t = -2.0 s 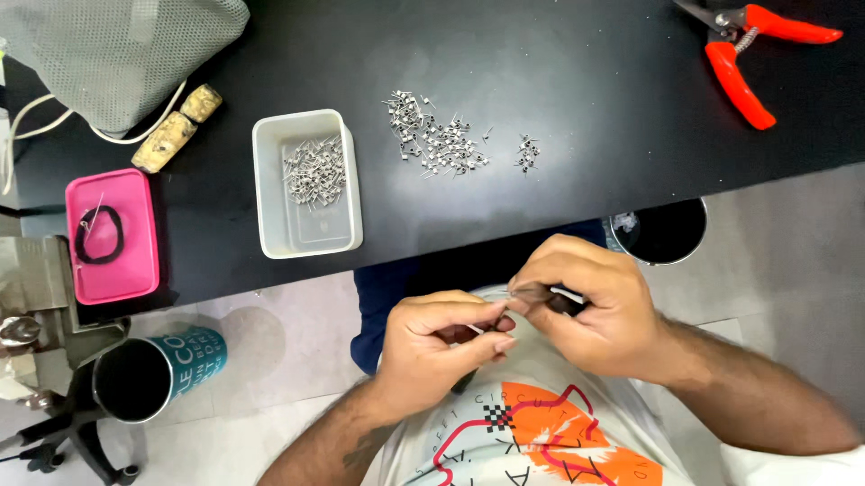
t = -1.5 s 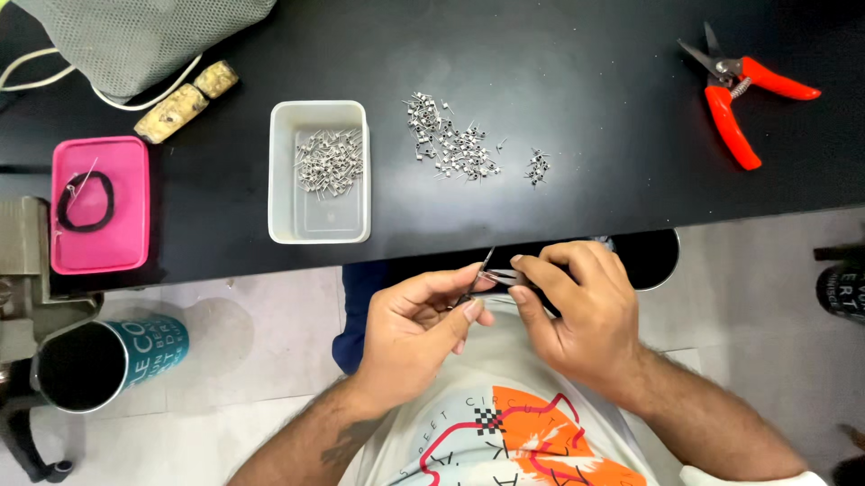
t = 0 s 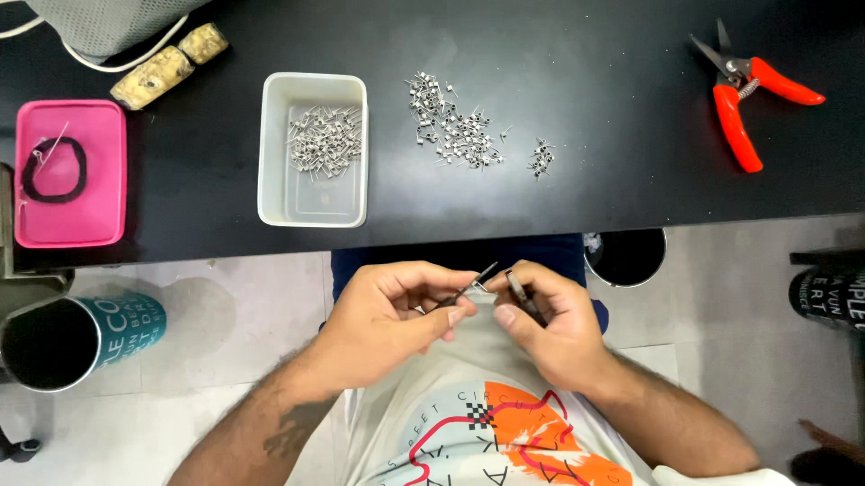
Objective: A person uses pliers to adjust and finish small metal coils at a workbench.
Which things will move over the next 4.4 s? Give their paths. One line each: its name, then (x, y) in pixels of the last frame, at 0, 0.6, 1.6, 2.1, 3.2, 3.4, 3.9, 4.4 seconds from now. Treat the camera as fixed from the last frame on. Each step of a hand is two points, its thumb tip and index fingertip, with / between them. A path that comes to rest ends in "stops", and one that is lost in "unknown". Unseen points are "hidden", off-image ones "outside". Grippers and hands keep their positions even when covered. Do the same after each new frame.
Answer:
black-handled pliers: (524, 297) (630, 164) (627, 139) (627, 139) (627, 139) (619, 144) (568, 180) (633, 163)
red-handled cutters: (746, 88) (746, 88) (548, 280) (521, 276) (736, 96) (763, 103) stops
thin black-handled pick tool: (466, 288) (449, 312) (482, 247) (501, 234) (392, 289) (373, 261) (331, 202) (297, 154)
small metal coil: (480, 285) hidden (490, 232) (507, 223) (400, 293) hidden hidden hidden
left hand: (463, 319)/(473, 281) (445, 309)/(447, 314) (489, 267)/(487, 231) (511, 257)/(504, 220) (375, 275)/(388, 280) (265, 195)/(337, 147) (271, 144)/(296, 141) (289, 169)/(318, 140)
right hand: (496, 306)/(490, 294) (627, 186)/(634, 150) (571, 310)/(519, 272) (528, 304)/(492, 263) (641, 140)/(670, 99) (615, 176)/(637, 134) (570, 190)/(554, 163) (609, 160)/(613, 157)

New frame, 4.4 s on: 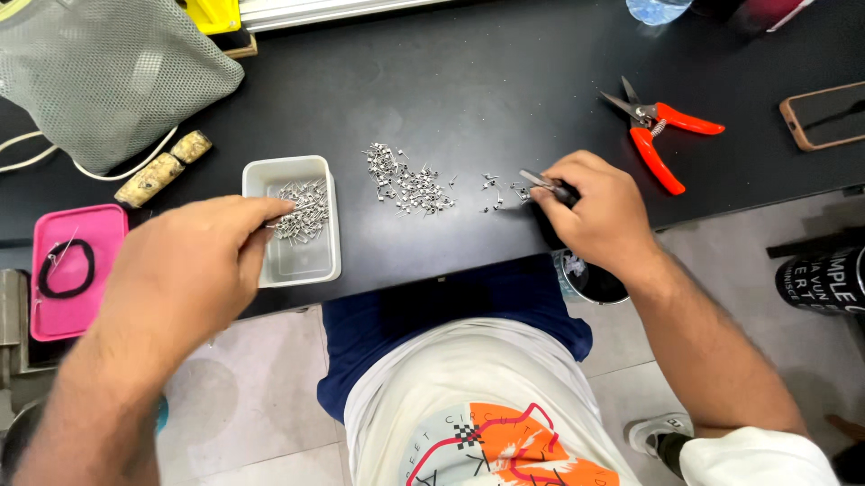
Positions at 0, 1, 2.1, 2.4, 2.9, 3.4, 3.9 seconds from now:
black-handled pliers: (558, 190) (552, 197) (535, 287) (515, 306) (484, 331) (472, 323) (471, 338)
thin black-handled pick tool: (270, 224) (444, 355) (461, 349) (457, 352) (426, 339) (429, 336) (414, 337)
small metal coil: hidden hidden (480, 321) (468, 330) (429, 323) (434, 321) hidden
left hand: (265, 237)/(287, 210) (459, 357)/(472, 341) (465, 358)/(478, 337) (462, 363)/(472, 347) (430, 354)/(431, 322) (432, 350)/(434, 321) (416, 321)/(409, 371)
right hand: (539, 191)/(542, 188) (540, 202)/(546, 198) (486, 320)/(490, 305) (475, 339)/(473, 316) (478, 341)/(475, 340) (466, 324)/(462, 325) (459, 343)/(476, 347)

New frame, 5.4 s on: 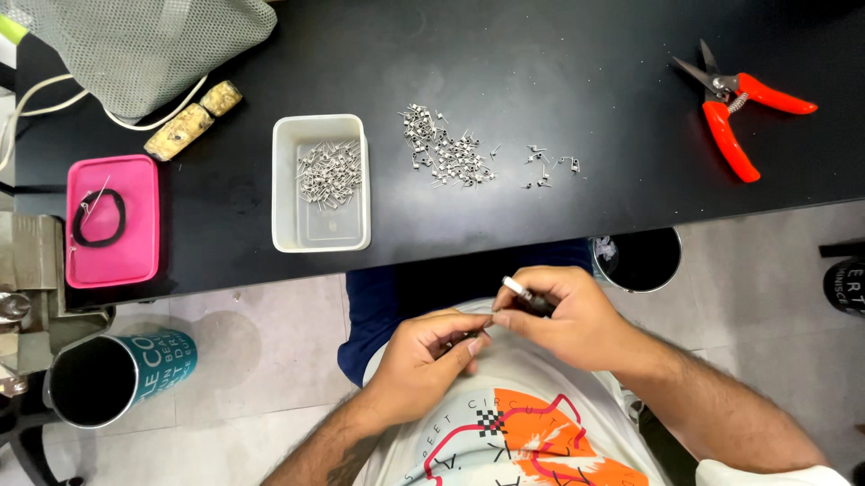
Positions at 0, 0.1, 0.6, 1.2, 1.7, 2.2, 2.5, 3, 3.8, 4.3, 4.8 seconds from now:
black-handled pliers: (532, 298) (527, 306) (549, 300) (528, 301) (518, 293) (507, 298) (503, 305) (495, 322) (519, 342) (519, 353) (541, 328)
thin black-handled pick tool: (459, 339) (472, 343) (468, 334) (469, 352) (458, 323) (455, 315) (449, 313) (439, 329) (478, 385) (472, 394) (485, 382)
small metal coil: (488, 325) (490, 325) (505, 306) (490, 332) (466, 295) (464, 294) (456, 301) (455, 321) (484, 372) (485, 389) (488, 378)
left hand: (481, 346)/(493, 323) (482, 351)/(494, 329) (474, 347)/(487, 324) (478, 359)/(491, 339) (462, 332)/(471, 304) (459, 325)/(467, 295) (451, 329)/(441, 305) (441, 305)/(444, 358) (478, 385)/(476, 373) (479, 395)/(472, 388) (492, 387)/(481, 381)
right hand: (494, 316)/(499, 315) (498, 317)/(505, 321) (510, 306)/(513, 312) (501, 322)/(490, 298) (494, 312)/(498, 293) (497, 298)/(497, 295) (493, 309)/(501, 313) (484, 325)/(494, 318) (515, 360)/(516, 334) (514, 377)/(517, 342) (538, 345)/(537, 320)

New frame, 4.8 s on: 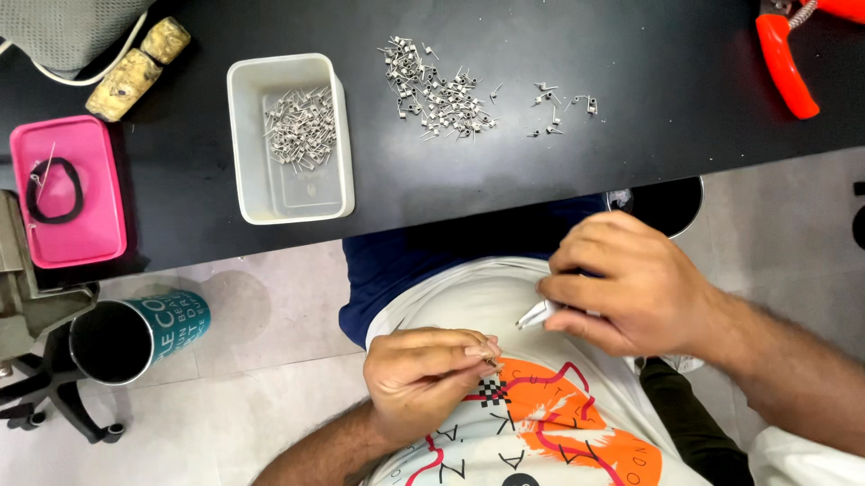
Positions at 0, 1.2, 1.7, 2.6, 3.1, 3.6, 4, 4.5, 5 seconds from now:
black-handled pliers: (549, 306) (542, 338) (540, 325) (537, 341) (538, 342) (537, 331) (561, 294) (539, 262) (538, 262)
thin black-handled pick tool: (487, 364) (489, 372) (485, 372) (491, 375) (490, 373) (491, 371) (478, 312) (470, 260) (481, 260)
small metal coil: (489, 360) (498, 369) (493, 357) (492, 373) (491, 370) (491, 366) (491, 306) (480, 248) (489, 252)
left hand: (494, 368)/(482, 365) (490, 373)/(489, 368) (487, 369)/(487, 355) (490, 377)/(487, 370) (488, 369)/(486, 367) (489, 367)/(486, 364) (499, 318)/(496, 306) (478, 283)/(480, 241) (482, 284)/(486, 249)
right hand: (546, 328)/(545, 295) (533, 367)/(534, 326) (531, 352)/(532, 316) (521, 367)/(535, 323) (521, 368)/(536, 324) (523, 360)/(530, 318) (529, 313)/(530, 283) (530, 261)/(526, 243) (523, 271)/(533, 243)

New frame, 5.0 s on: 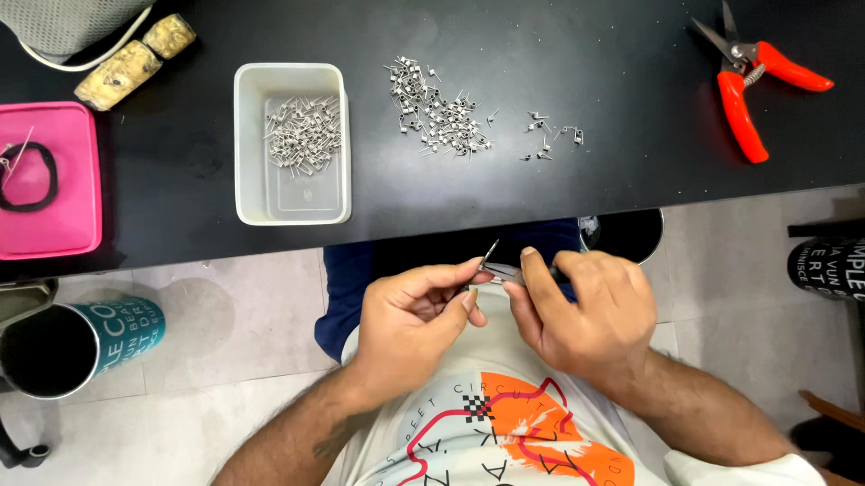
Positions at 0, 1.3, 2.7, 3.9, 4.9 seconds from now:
black-handled pliers: (531, 277) (520, 294) (676, 115) (676, 115) (629, 126)
red-handled cutters: (750, 73) (750, 73) (548, 277) (679, 239) (772, 74)
thin black-handled pick tool: (473, 274) (453, 307) (486, 226) (413, 249) (435, 273)
small metal coil: (482, 266) (481, 292) (495, 210) (439, 244) hidden
left hand: (473, 297)/(479, 263) (472, 315)/(486, 281) (492, 244)/(491, 212) (417, 265)/(434, 233) (441, 283)/(458, 246)
right hand: (515, 286)/(524, 259) (483, 300)/(489, 299) (562, 312)/(507, 268) (652, 235)/(622, 229) (618, 140)/(628, 131)

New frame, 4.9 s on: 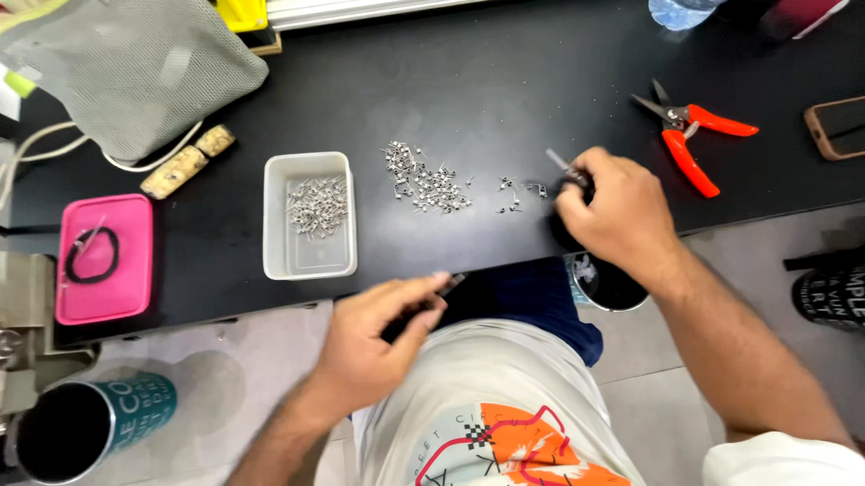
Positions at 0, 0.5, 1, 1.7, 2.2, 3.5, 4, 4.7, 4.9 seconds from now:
black-handled pliers: (578, 177) (566, 169) (601, 155) (596, 159) (583, 190) (480, 320) (483, 327) (468, 370) (485, 314)
thin black-handled pick tool: (426, 302) (455, 337) (463, 333) (463, 333) (458, 326) (437, 333) (428, 344) (443, 406) (436, 350)
small metal coil: hidden hidden (555, 168) (555, 188) hidden (442, 316) (439, 323) (454, 392) (448, 317)
left hand: (432, 311)/(443, 279) (468, 341)/(477, 317) (475, 338)/(487, 314) (474, 338)/(484, 315) (469, 329)/(479, 307) (443, 344)/(444, 315) (437, 345)/(419, 340) (445, 386)/(424, 426) (441, 335)/(450, 328)
right hand: (573, 188)/(581, 181) (555, 175)/(549, 175) (567, 162)/(565, 167) (576, 169)/(571, 171) (547, 205)/(547, 212) (480, 322)/(473, 324) (478, 331)/(487, 335) (477, 373)/(462, 361) (480, 322)/(479, 325)

